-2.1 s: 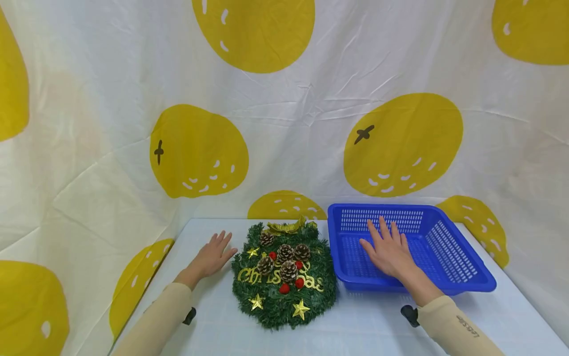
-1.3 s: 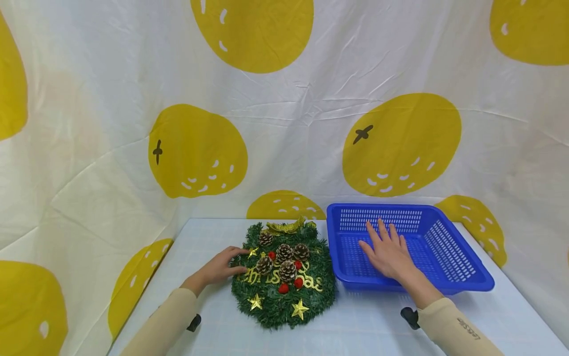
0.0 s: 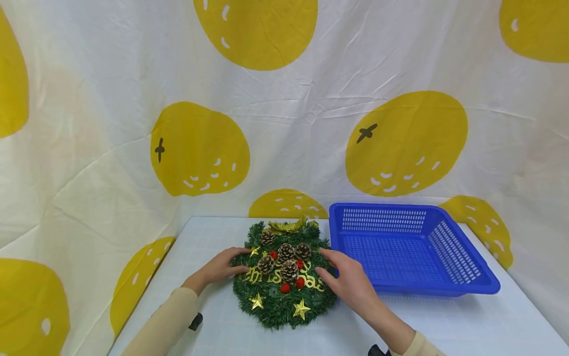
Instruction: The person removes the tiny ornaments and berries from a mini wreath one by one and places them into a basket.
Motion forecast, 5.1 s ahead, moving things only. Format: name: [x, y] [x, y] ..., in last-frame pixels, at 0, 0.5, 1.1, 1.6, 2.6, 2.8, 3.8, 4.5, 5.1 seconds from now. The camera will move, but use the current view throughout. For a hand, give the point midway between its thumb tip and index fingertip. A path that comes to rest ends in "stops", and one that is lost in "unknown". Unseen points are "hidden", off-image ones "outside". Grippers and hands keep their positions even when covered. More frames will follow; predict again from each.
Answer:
small red berry: [300, 283] [300, 283] [300, 283] [300, 283] [300, 283] [300, 283] [304, 282] [307, 277] [312, 267]
right hand: [317, 263] [306, 273] [302, 283] [300, 285] [297, 285] [297, 286] [302, 283] [304, 277] [308, 269]

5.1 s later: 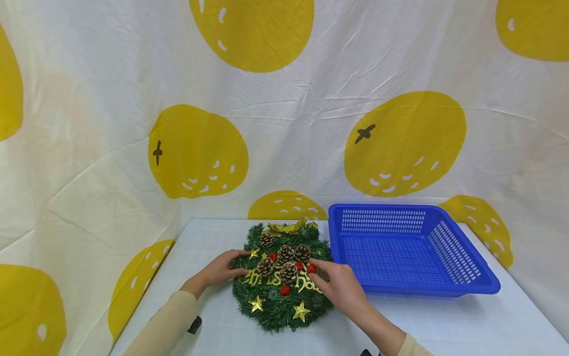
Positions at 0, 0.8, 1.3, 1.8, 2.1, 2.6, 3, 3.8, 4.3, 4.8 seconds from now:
small red berry: [311, 269] [330, 248] [339, 240] [344, 235] [347, 237] [348, 237] [349, 238] [352, 223] [356, 214] [359, 207]
right hand: [308, 271] [327, 249] [336, 241] [342, 235] [345, 237] [348, 237] [348, 238] [351, 225] [355, 215] [357, 209]

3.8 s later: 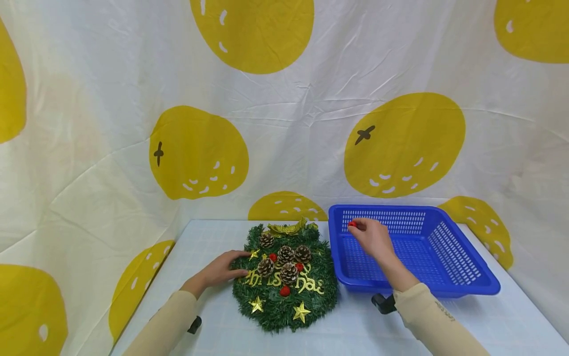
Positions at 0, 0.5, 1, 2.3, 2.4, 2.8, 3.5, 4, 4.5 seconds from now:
small red berry: [352, 223] [356, 214] [359, 208] [340, 222] [339, 223] [339, 225] [342, 235] stops
right hand: [351, 225] [355, 216] [357, 209] [340, 225] [339, 227] [338, 231] [338, 229] [340, 221] [329, 224]

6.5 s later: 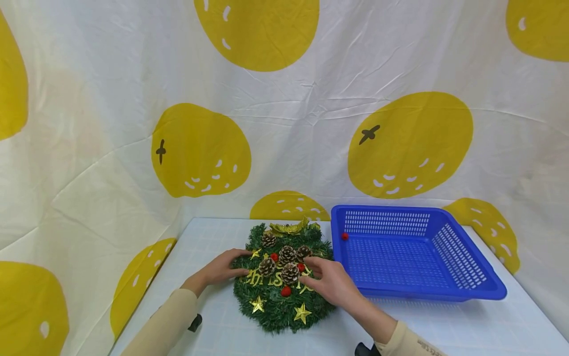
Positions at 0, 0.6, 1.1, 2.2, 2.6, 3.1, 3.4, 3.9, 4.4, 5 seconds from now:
white-tipped pine cone: [290, 273] [290, 273] [290, 272] [290, 272] [291, 272] [291, 271] [292, 270] [292, 268] [292, 263] [296, 245]
right hand: [300, 272] [292, 274] [290, 274] [285, 272] [284, 272] [286, 272] [286, 271] [287, 267] [286, 261] [293, 243]

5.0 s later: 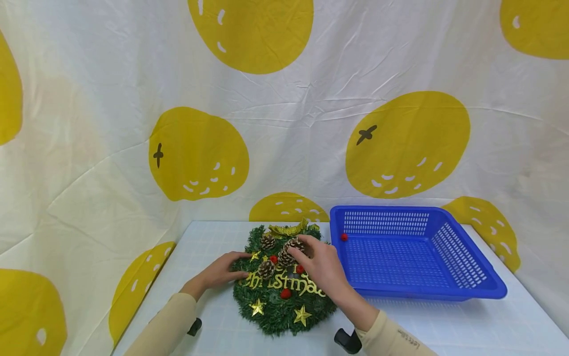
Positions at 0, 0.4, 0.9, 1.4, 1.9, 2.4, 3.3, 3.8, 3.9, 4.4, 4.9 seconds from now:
white-tipped pine cone: [294, 247] [307, 227] [328, 206] [340, 206] [346, 208] [356, 213] [367, 217] [374, 224] [375, 224] [375, 228] [372, 236]
right hand: [291, 245] [305, 225] [327, 202] [341, 201] [345, 205] [354, 209] [367, 213] [374, 222] [375, 222] [374, 227] [374, 228]

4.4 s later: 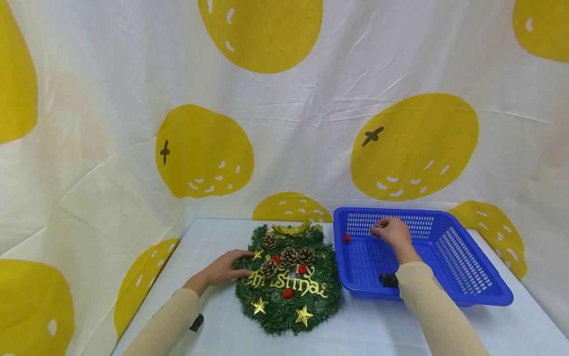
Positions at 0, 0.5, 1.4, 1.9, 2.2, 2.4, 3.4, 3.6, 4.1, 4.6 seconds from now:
white-tipped pine cone: [379, 230] [376, 239] stops
right hand: [378, 229] [378, 230] [363, 231] [350, 229] [343, 229] [332, 237] [303, 272] [299, 277] [292, 284] [289, 288]

